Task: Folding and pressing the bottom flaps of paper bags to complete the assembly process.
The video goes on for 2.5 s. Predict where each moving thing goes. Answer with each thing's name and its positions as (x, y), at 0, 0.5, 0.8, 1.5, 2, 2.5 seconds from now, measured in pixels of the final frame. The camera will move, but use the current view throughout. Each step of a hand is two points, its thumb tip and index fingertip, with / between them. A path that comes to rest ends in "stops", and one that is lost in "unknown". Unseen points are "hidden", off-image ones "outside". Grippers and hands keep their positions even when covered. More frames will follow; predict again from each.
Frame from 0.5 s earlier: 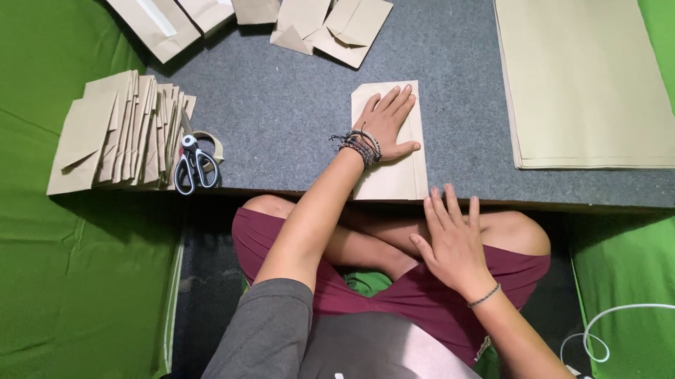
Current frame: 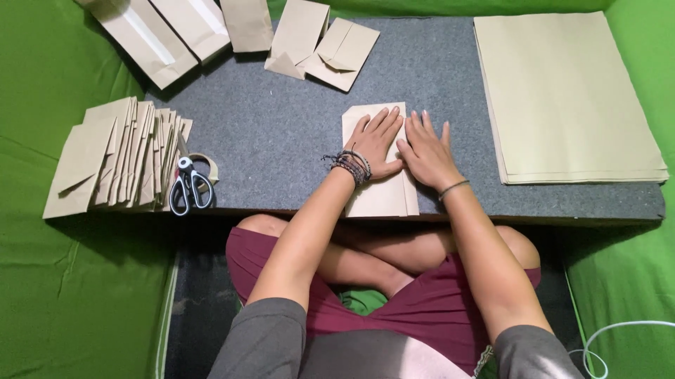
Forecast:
flat folded brown paper bag: (380, 161) (377, 161) (377, 162) (333, 154) (322, 150) (320, 160)
left hand: (401, 162)/(400, 118) (408, 164)/(399, 119) (409, 167)/(399, 120) (354, 144)/(340, 108) (344, 142)/(331, 100) (333, 149)/(317, 108)
right hand: (398, 143)/(408, 121) (398, 196)/(413, 165) (401, 239)/(417, 202) (407, 190)/(405, 167) (349, 125)/(347, 102) (321, 118)/(318, 97)

